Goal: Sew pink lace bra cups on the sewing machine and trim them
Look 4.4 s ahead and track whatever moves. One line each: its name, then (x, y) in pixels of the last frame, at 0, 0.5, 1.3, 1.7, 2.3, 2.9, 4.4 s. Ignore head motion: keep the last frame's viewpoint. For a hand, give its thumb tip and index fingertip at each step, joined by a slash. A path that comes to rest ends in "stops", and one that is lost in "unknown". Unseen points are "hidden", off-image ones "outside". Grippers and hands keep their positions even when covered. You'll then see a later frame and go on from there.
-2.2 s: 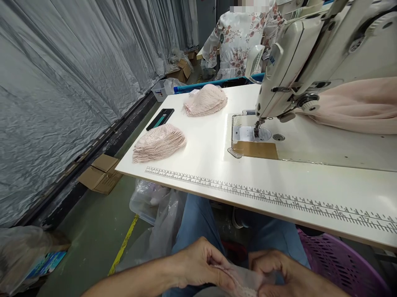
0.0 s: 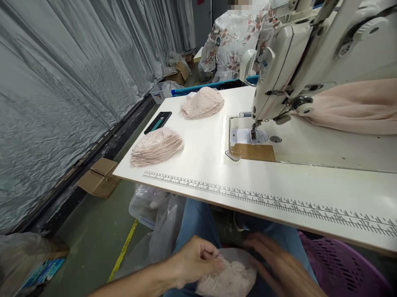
pink lace bra cup with sheer mesh lining: (228, 276) (233, 260) (230, 273) (233, 278) (236, 281) (232, 282) (237, 284)
left hand: (233, 266)/(222, 270) (226, 254)/(220, 250) (236, 278)/(218, 268) (232, 288)/(227, 279) (229, 277)/(229, 281) (227, 272)/(230, 282) (231, 282)/(231, 281)

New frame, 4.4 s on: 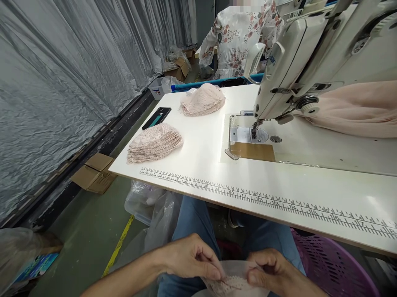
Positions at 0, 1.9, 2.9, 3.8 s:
pink lace bra cup with sheer mesh lining: (233, 280) (239, 280) (241, 282) (238, 284)
left hand: (228, 280)/(227, 277) (221, 295)/(233, 279) (235, 296)/(236, 287) (234, 289)/(235, 285)
right hand: (244, 276)/(250, 291) (247, 263)/(263, 279) (251, 274)/(264, 291) (245, 282)/(258, 294)

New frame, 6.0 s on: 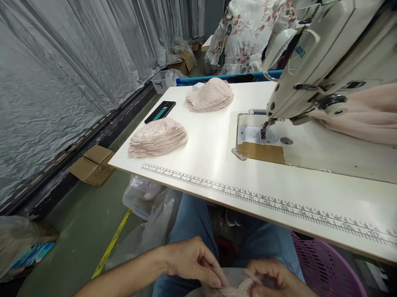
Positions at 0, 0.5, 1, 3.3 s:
right hand: (247, 296)/outside outside/(243, 290) outside (236, 282)/outside

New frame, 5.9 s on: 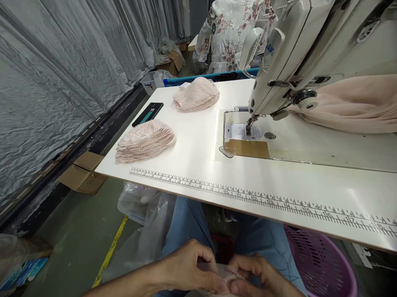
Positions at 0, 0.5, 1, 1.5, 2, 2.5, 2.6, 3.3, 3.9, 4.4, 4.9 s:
pink lace bra cup with sheer mesh lining: (223, 280) (228, 285) (229, 287) (227, 287) (230, 288) (233, 288) (232, 287) (234, 286) (235, 283) stops
left hand: outside/(215, 288) outside/(223, 293) outside/(219, 294) outside/(223, 295) (223, 287)/(224, 293) outside/(229, 290) (222, 295)/(229, 287) outside/(229, 286) outside/(228, 290) outside/(229, 288) outside/(232, 288)

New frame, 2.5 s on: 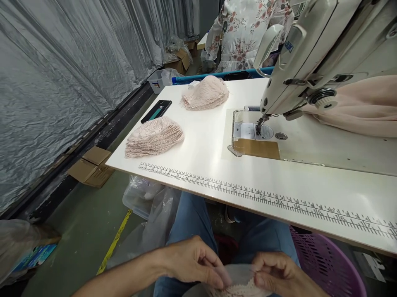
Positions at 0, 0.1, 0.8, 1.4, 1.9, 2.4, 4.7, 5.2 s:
left hand: (229, 292)/(234, 286) (228, 289)/(234, 283) outside/(233, 283) outside/(233, 286) outside/(234, 284) outside/(237, 284) (247, 290)/(241, 282) (247, 295)/(240, 283)
right hand: (252, 276)/(254, 285) (252, 275)/(254, 285) (252, 273)/(253, 282) (252, 271)/(253, 282) (249, 274)/(250, 285) (242, 275)/(249, 285) unknown

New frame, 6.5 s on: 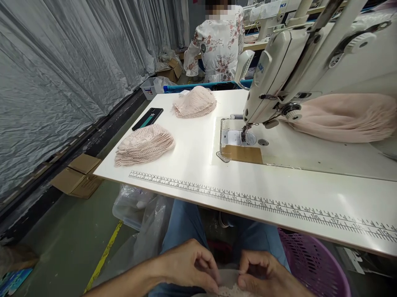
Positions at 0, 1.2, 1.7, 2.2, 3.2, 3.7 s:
pink lace bra cup with sheer mesh lining: (231, 286) (241, 288) (240, 290) (243, 288) (241, 288) (234, 293)
left hand: outside/(221, 286) outside/(230, 291) outside/(234, 296) outside/(234, 292) (221, 295)/(225, 287) (221, 296)/(223, 291)
right hand: (234, 282)/(247, 285) (250, 272)/(264, 281) unknown

